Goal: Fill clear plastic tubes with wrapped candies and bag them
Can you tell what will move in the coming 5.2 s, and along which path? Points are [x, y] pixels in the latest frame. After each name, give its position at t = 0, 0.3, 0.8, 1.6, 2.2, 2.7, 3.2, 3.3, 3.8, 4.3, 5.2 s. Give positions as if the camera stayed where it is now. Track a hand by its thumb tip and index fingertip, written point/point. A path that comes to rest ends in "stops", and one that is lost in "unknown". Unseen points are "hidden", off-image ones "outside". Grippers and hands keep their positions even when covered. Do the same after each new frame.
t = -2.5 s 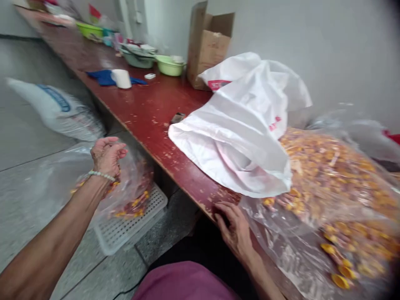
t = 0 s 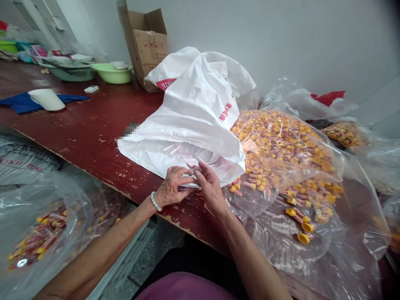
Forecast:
clear plastic tube: [189, 181] [186, 190] [164, 190] [168, 164] [171, 170] [167, 168] [164, 169] [168, 168] [162, 167] [181, 182] [202, 199]
left hand: [193, 188]/[197, 182] [190, 195]/[191, 187] [172, 191]/[165, 192] [168, 167]/[168, 167] [178, 174]/[175, 156] [178, 173]/[173, 160] unknown
right hand: [198, 172]/[200, 162] [203, 170]/[206, 159] [188, 164]/[184, 161] [188, 162]/[185, 157] [170, 164]/[170, 163] [181, 154]/[179, 153] [163, 156]/[159, 161] [176, 150]/[172, 152] [189, 162]/[188, 155] [190, 185]/[190, 170] [313, 244]/[294, 230]

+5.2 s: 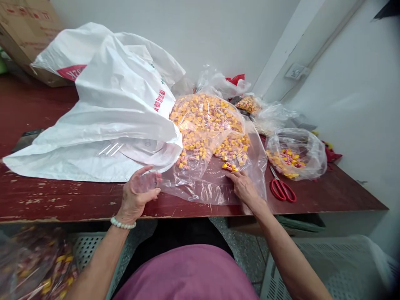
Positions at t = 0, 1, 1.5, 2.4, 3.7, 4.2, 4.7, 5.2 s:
clear plastic tube: [145, 182] [197, 196] [190, 188] [191, 194] [194, 194] [188, 190] [188, 189] [193, 193]
red wrapped candy with yellow ends: hidden [209, 187] [200, 181] [199, 186] [205, 188] [197, 184] [197, 183] [202, 191]
red wrapped candy with yellow ends: [229, 167] [229, 167] [229, 167] [229, 167] [202, 186] [193, 182] [192, 181] [198, 184]
red wrapped candy with yellow ends: hidden hidden hidden hidden [244, 173] [244, 173] [233, 178] [215, 186]
left hand: [162, 190]/[153, 168] [208, 210]/[207, 186] [201, 200]/[197, 177] [201, 204]/[201, 183] [200, 204]/[201, 183] [202, 199]/[196, 181] [200, 199]/[194, 180] [198, 203]/[200, 182]
right hand: [236, 180]/[227, 178] [216, 197]/[207, 189] [226, 167]/[221, 166] [208, 190]/[198, 186] [209, 192]/[206, 179] [210, 182]/[207, 173] [245, 176]/[245, 172] [219, 190]/[207, 184]

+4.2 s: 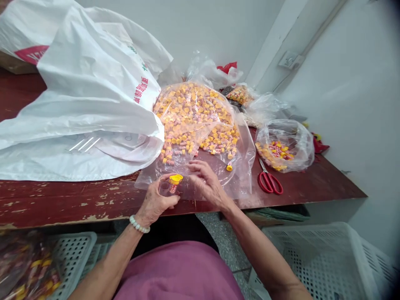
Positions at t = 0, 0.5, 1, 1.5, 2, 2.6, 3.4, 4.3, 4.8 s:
clear plastic tube: [169, 187] [169, 185] [174, 189] [174, 193] [162, 188] [170, 189] [165, 193] [156, 199] [144, 204]
red wrapped candy with yellow ends: [177, 180] [178, 179] [183, 187] [181, 183] [170, 182] [178, 184] hidden [155, 194] [140, 197]
red wrapped candy with yellow ends: [229, 166] [214, 172] [184, 184] [170, 186] [152, 186] [160, 186] hidden [133, 202] [110, 209]
red wrapped candy with yellow ends: hidden hidden hidden hidden hidden [198, 158] [164, 192] [164, 199] [154, 200]
left hand: [183, 196]/[179, 176] [181, 195]/[177, 175] [179, 199]/[182, 177] [178, 201]/[183, 180] [173, 197]/[172, 177] [176, 200]/[178, 177] [178, 204]/[177, 191] [164, 214]/[168, 197] [148, 217]/[155, 199]
right hand: [192, 177]/[189, 167] [233, 169]/[233, 165] [197, 186]/[183, 180] [181, 188]/[168, 176] [201, 155]/[195, 155] [199, 158]/[197, 154] [161, 211]/[157, 185] [154, 216]/[151, 187] [147, 222]/[144, 188]

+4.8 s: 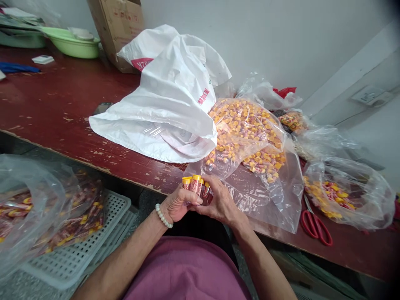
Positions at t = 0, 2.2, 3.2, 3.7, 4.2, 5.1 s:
clear plastic tube: hidden hidden [160, 133] [176, 158] [186, 163] [143, 159]
right hand: [194, 207]/[198, 178] [157, 188]/[155, 182] [169, 181]/[165, 177] [180, 162]/[180, 155] [193, 164]/[196, 161] unknown

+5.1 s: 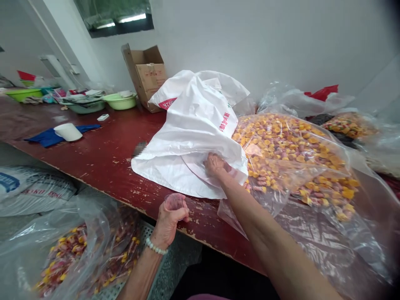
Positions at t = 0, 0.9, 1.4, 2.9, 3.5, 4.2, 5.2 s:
clear plastic tube: [176, 203] [237, 230] [238, 233] [234, 229] [241, 230] [248, 237] [232, 231]
red wrapped candy with yellow ends: hidden hidden hidden [242, 227] [249, 228] [257, 234] [240, 226]
red wrapped candy with yellow ends: hidden hidden hidden hidden hidden [284, 226] [234, 231]
left hand: [190, 209]/[185, 199] [251, 250]/[247, 219] [255, 251]/[246, 227] [252, 248]/[243, 227] [259, 247]/[247, 224] [260, 253]/[258, 235] [247, 247]/[236, 223]

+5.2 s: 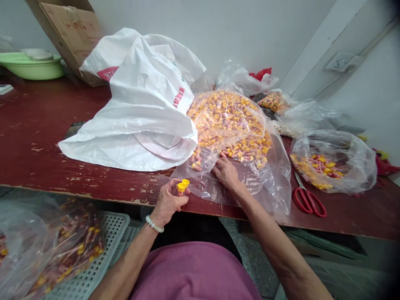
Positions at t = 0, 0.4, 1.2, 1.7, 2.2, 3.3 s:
clear plastic tube: [179, 189] [178, 188] [200, 199] [184, 191] [188, 192] [174, 193]
red wrapped candy with yellow ends: [186, 184] [185, 183] [206, 201] [191, 186] [195, 187] [182, 190]
red wrapped candy with yellow ends: [181, 189] [181, 188] [185, 190] [187, 191] [192, 193] [180, 194]
red wrapped candy with yellow ends: hidden hidden [202, 191] [182, 186] [187, 186] [174, 187]
red wrapped candy with yellow ends: hidden hidden hidden hidden [232, 155] [167, 195]
left hand: [190, 197]/[184, 183] [188, 196]/[184, 183] [207, 207]/[208, 195] [191, 199]/[192, 191] [192, 200]/[194, 191] [185, 205]/[185, 196]
right hand: [213, 164]/[211, 163] [199, 166]/[197, 160] [208, 191]/[203, 187] [229, 162]/[223, 161] [229, 156]/[228, 153] [175, 203]/[171, 180]

